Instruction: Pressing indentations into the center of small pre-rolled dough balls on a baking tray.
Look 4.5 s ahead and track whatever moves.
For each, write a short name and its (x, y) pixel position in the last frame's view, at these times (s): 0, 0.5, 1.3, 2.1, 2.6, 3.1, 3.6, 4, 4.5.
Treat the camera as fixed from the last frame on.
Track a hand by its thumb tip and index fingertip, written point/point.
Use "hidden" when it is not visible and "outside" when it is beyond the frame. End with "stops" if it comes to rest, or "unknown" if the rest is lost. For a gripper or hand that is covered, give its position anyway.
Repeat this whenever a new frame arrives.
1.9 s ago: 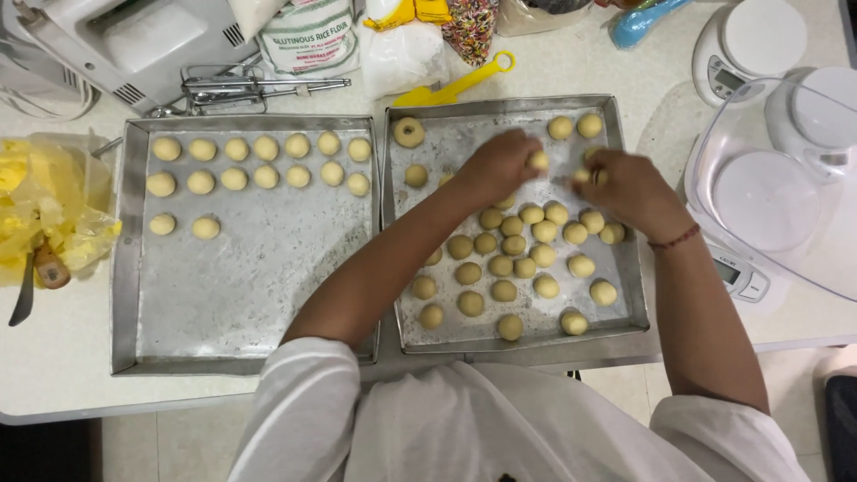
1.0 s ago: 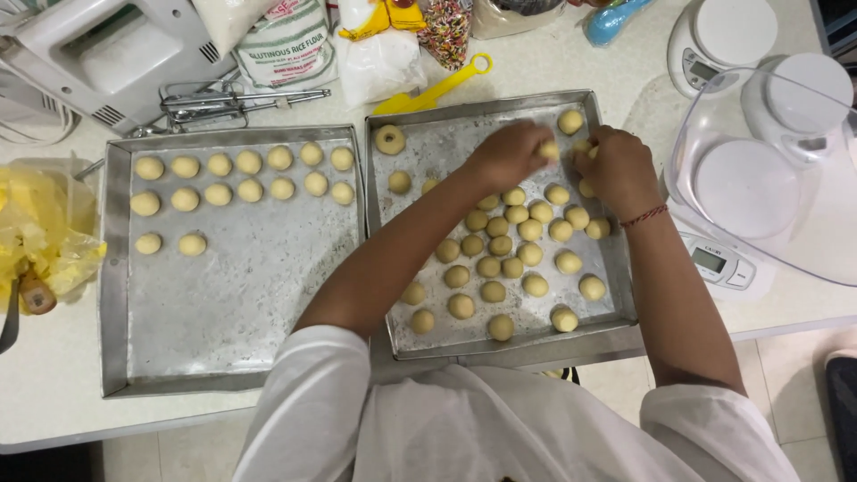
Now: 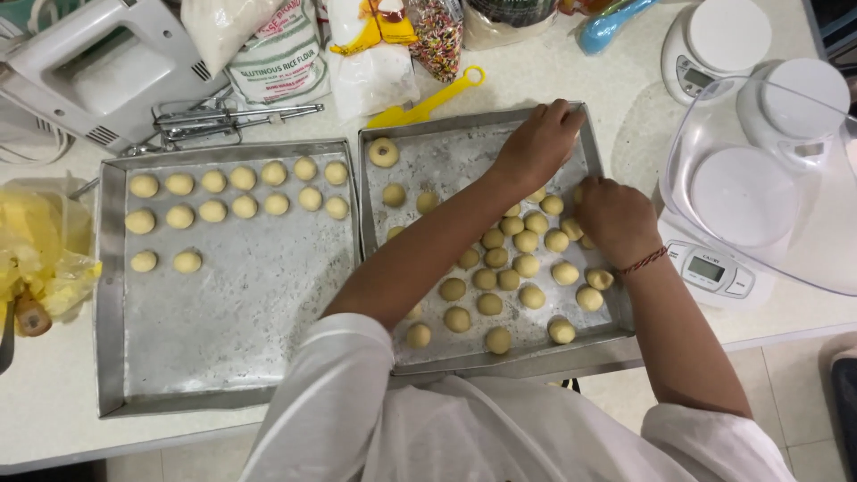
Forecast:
pale yellow dough ball: (554, 211) (561, 244) (436, 232) (429, 254) (425, 269) (403, 264) (399, 257) stops
pale yellow dough ball: (600, 197) (612, 218) (571, 204) stops
left hand: (567, 137)/(575, 119) (554, 274)/(568, 243) (436, 229)/(448, 218) (368, 201)/(447, 170) (356, 213)/(445, 184) (325, 206)/(434, 165) (328, 200)/(427, 165) (325, 200)/(420, 161) (325, 202)/(416, 160)
right hand: (583, 205)/(594, 197) (593, 228)/(599, 198) (442, 254)/(434, 213) (390, 260)/(392, 202) (398, 301)/(391, 235) (414, 360)/(404, 250) (429, 326)/(411, 225) (414, 334)/(397, 224) (414, 321)/(411, 225)

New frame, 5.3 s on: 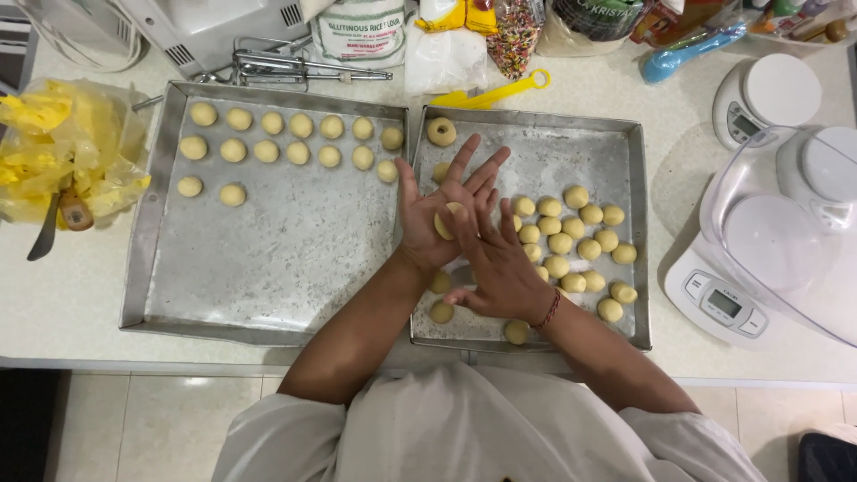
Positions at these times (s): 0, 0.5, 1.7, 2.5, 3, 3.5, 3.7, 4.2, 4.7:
pale yellow dough ball: (449, 221) (452, 218) (446, 220) (447, 217) (451, 219) (447, 224) (456, 223) (461, 223) (459, 235)
right hand: (443, 306)/(458, 209) (435, 311)/(440, 218) (447, 293)/(463, 200) (443, 284)/(444, 217) (443, 278)/(450, 219) (445, 278)/(445, 229) (452, 265)/(456, 223) (458, 266)/(460, 228) (460, 257)/(459, 239)

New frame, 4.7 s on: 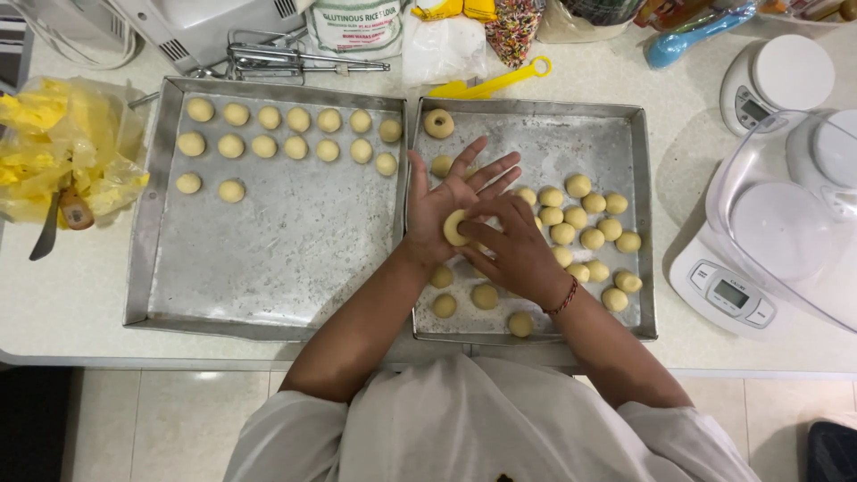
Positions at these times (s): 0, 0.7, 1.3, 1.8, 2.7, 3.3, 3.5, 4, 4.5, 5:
left hand: (401, 153)/(484, 137) (405, 151)/(494, 136) (397, 152)/(481, 131) (415, 151)/(501, 144) stops
right hand: (459, 250)/(457, 232) (497, 209)/(504, 208) (474, 222)/(462, 213) (457, 242)/(464, 219) (503, 203)/(488, 199) (485, 219)/(478, 211) (488, 209)/(483, 187) (452, 235)/(466, 220) stops

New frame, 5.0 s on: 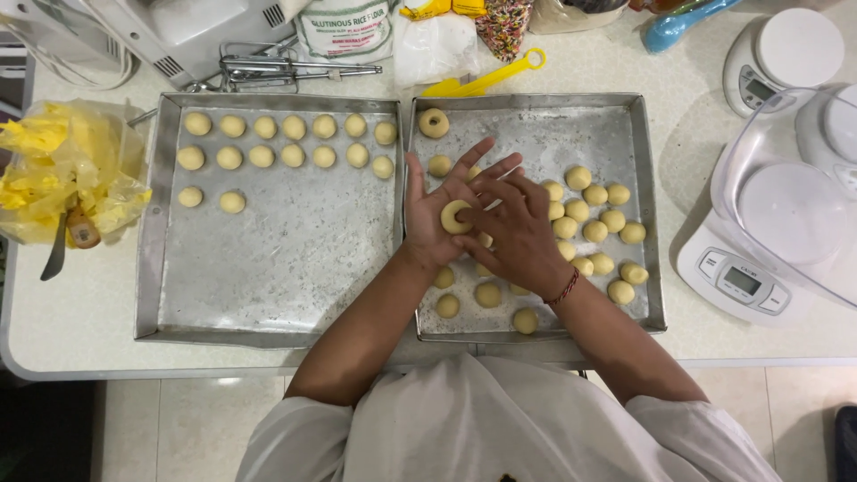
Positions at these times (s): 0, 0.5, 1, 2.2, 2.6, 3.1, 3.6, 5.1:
pale yellow dough ball: (457, 217) (452, 216) (457, 214) (464, 207) (487, 192) (494, 137) (465, 128) (462, 123)
pale yellow dough ball: (439, 165) (439, 165) (439, 165) (439, 165) (439, 165) (439, 165) (439, 165) (486, 127)
left hand: (403, 157)/(491, 141) (399, 150)/(487, 136) (405, 156)/(483, 142) (413, 154)/(508, 155) (419, 157)/(491, 152) (496, 198)/(502, 234) (513, 230)/(520, 260) (396, 156)/(437, 159)
right hand: (451, 240)/(463, 216) (486, 209)/(499, 206) (457, 231)/(464, 213) (454, 236)/(468, 209) (490, 209)/(491, 192) (494, 137)/(497, 135) (465, 123)/(467, 114) (479, 138)/(479, 105)

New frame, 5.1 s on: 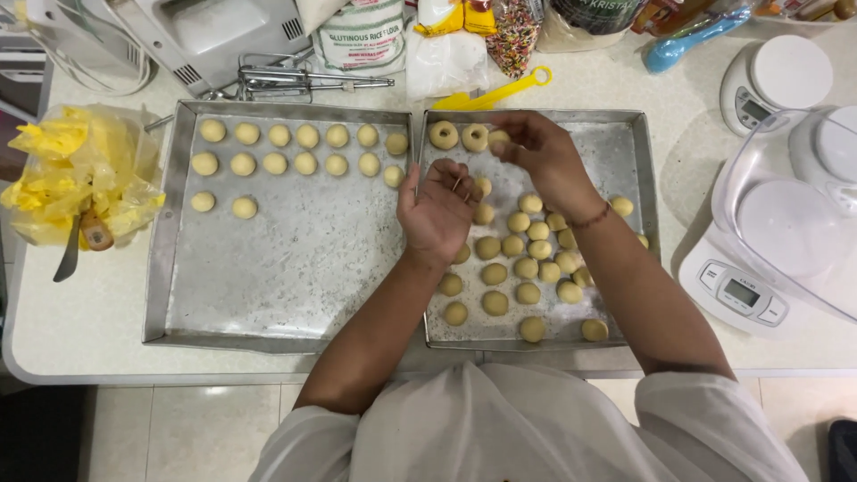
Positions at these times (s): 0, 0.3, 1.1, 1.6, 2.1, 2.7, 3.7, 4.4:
pale yellow dough ball: (498, 139) (458, 216) (449, 219) (451, 219) (447, 219) (448, 222) stops
left hand: (410, 164)/(450, 169) (402, 163)/(490, 147) (395, 162)/(479, 139) stops
right hand: (492, 149)/(492, 118) (452, 238)/(445, 197) (443, 274)/(456, 198) (447, 274)/(462, 192) (443, 283)/(453, 200) (445, 284)/(451, 204) (445, 286)/(449, 208) (450, 294)/(446, 214)

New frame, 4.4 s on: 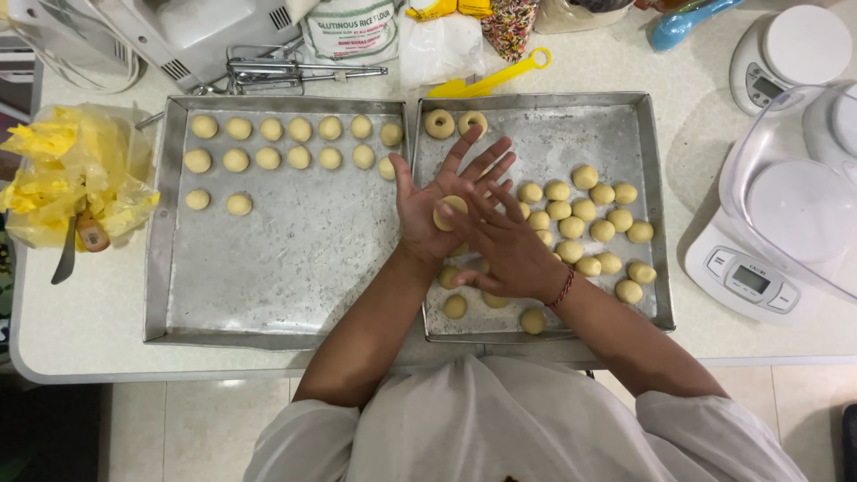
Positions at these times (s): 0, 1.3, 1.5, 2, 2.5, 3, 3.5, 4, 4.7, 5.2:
left hand: (388, 155)/(478, 126) (387, 154)/(474, 126) (388, 155)/(475, 126) (388, 155)/(475, 128) (385, 155)/(473, 128) (389, 158)/(476, 128) (389, 161)/(472, 126) (396, 162)/(486, 132) (398, 156)/(486, 133) (431, 154)/(499, 136)
right hand: (446, 289)/(440, 209) (445, 275)/(455, 189) (444, 272)/(457, 187) (459, 254)/(458, 216) (452, 259)/(450, 222) (460, 249)/(460, 217) (448, 256)/(459, 217) (461, 238)/(465, 222) (470, 217)/(475, 190) (464, 224)/(463, 215)

